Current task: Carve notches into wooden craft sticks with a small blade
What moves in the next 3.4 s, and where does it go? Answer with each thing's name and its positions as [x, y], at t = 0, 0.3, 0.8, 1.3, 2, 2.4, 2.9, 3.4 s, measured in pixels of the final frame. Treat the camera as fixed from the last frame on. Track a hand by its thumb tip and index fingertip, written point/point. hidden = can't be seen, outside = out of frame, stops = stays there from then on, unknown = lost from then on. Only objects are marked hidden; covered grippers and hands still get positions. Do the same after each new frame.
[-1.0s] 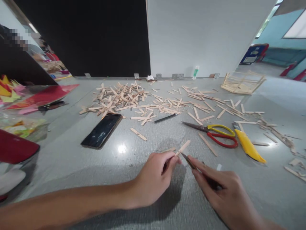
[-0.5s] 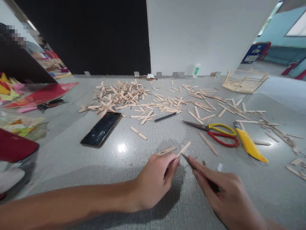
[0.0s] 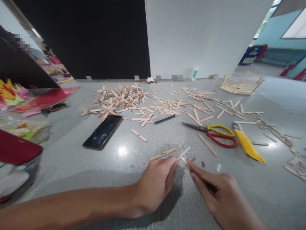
wooden craft stick: [183, 153] [183, 153] [182, 152] [182, 149] [180, 149] [184, 153] [183, 150] [179, 145]
left hand: [179, 163]/[176, 177] [178, 162]/[177, 176] [178, 161]/[175, 175] [182, 158]/[182, 176] [183, 162]/[177, 182] [182, 166]/[177, 181] [185, 161]/[181, 177] [179, 152]/[180, 166]
right hand: [192, 175]/[183, 162] [190, 172]/[180, 163] [186, 170]/[176, 165] [189, 168]/[179, 159] [186, 175]/[178, 167] [189, 176]/[184, 181] [192, 172]/[181, 162] [201, 168]/[193, 155]

